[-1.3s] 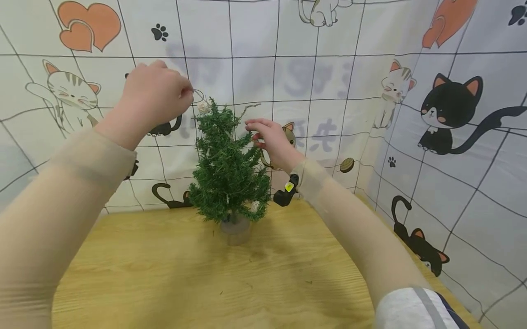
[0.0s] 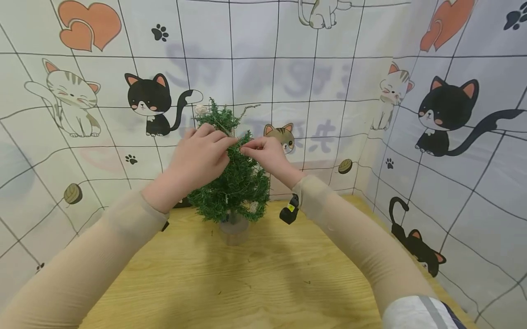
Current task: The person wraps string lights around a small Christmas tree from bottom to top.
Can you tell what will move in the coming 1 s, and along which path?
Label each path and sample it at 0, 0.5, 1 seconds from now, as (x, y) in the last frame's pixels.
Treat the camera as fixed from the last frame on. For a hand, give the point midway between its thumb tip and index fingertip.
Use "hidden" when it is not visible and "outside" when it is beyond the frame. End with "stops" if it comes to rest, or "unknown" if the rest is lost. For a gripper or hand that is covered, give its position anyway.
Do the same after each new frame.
thin wire string lights: (235, 143) (226, 156) (224, 156)
left hand: (234, 145) (207, 173) (199, 179)

